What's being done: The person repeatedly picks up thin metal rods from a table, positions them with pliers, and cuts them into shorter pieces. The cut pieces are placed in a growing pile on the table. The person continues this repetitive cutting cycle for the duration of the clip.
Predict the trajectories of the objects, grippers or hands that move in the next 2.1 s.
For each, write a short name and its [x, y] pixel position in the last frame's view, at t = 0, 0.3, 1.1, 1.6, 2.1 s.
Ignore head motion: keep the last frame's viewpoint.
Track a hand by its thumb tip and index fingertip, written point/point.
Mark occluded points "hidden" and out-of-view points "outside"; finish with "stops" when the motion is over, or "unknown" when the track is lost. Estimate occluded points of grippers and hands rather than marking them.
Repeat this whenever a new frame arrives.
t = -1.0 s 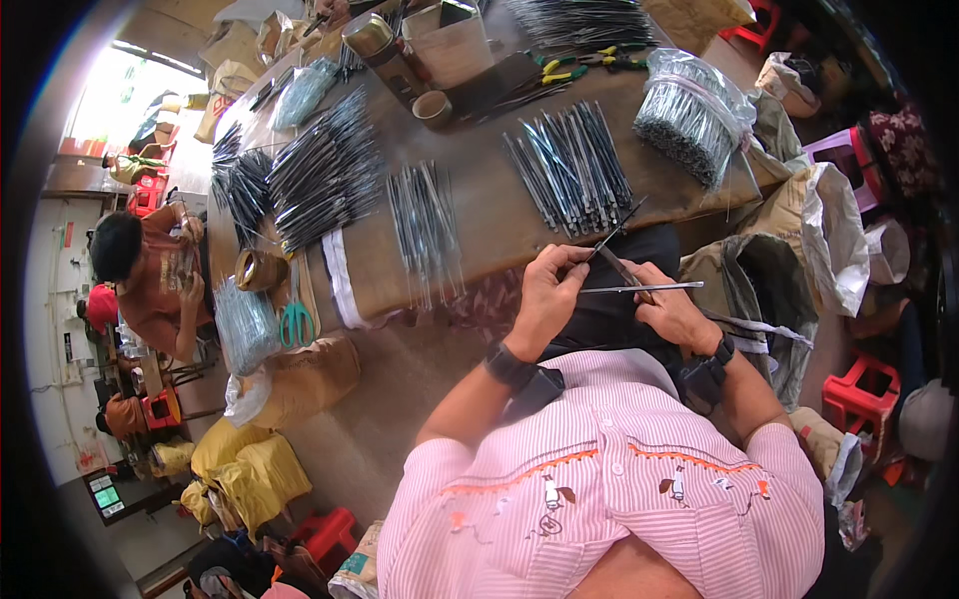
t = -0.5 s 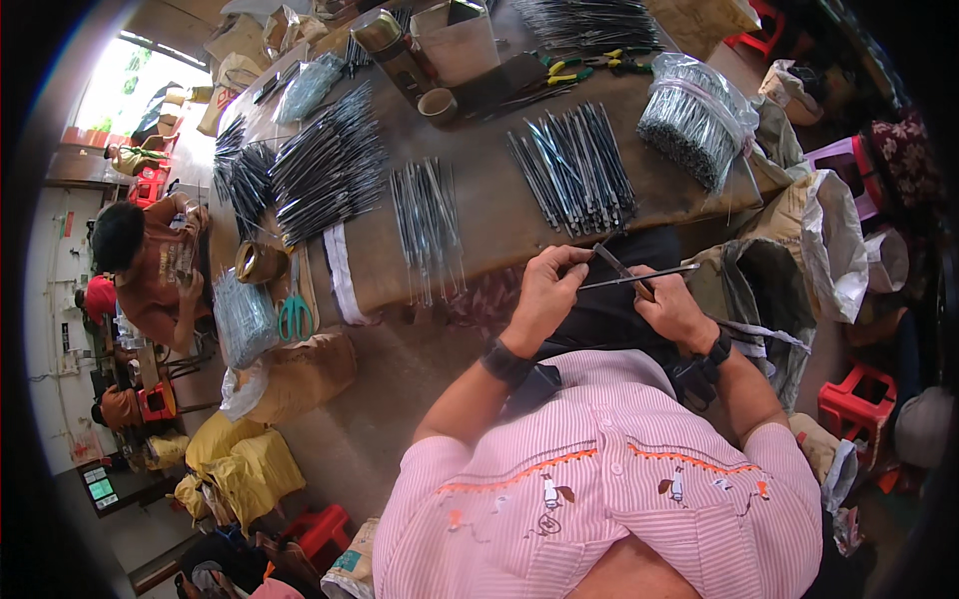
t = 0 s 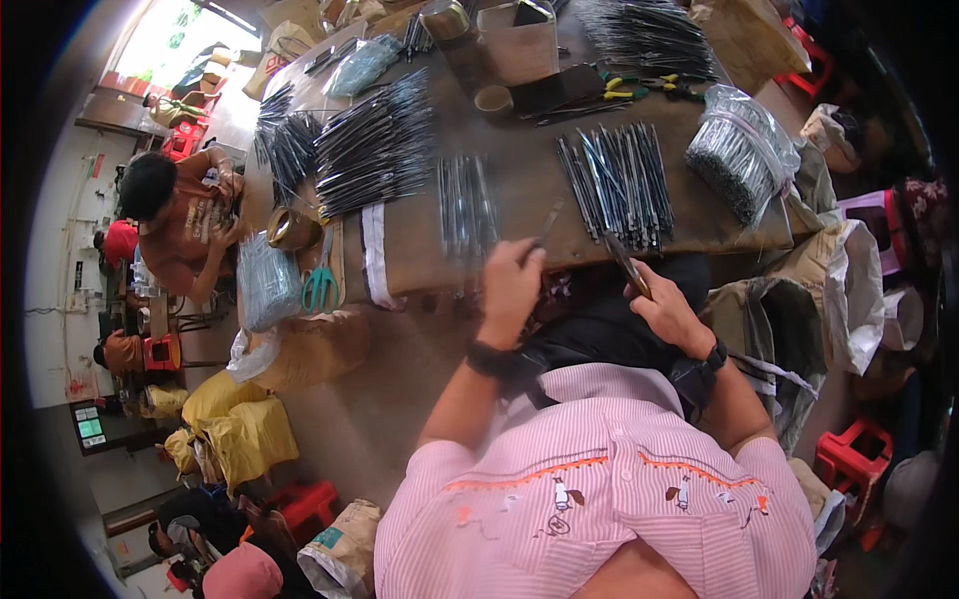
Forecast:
metal pliers: [626, 264] [667, 262] [781, 273] [777, 228] [752, 262]
dark metal rod: hidden hidden [561, 174] [556, 188] [565, 194]
left hand: [537, 252]/[533, 241] [485, 240]/[466, 231] [553, 215]/[540, 205] [556, 210]/[543, 212] [564, 218]/[564, 217]
right hand: [637, 299]/[627, 260] [665, 297]/[650, 264] [782, 277]/[770, 265] [760, 230]/[762, 236] [757, 240]/[748, 238]

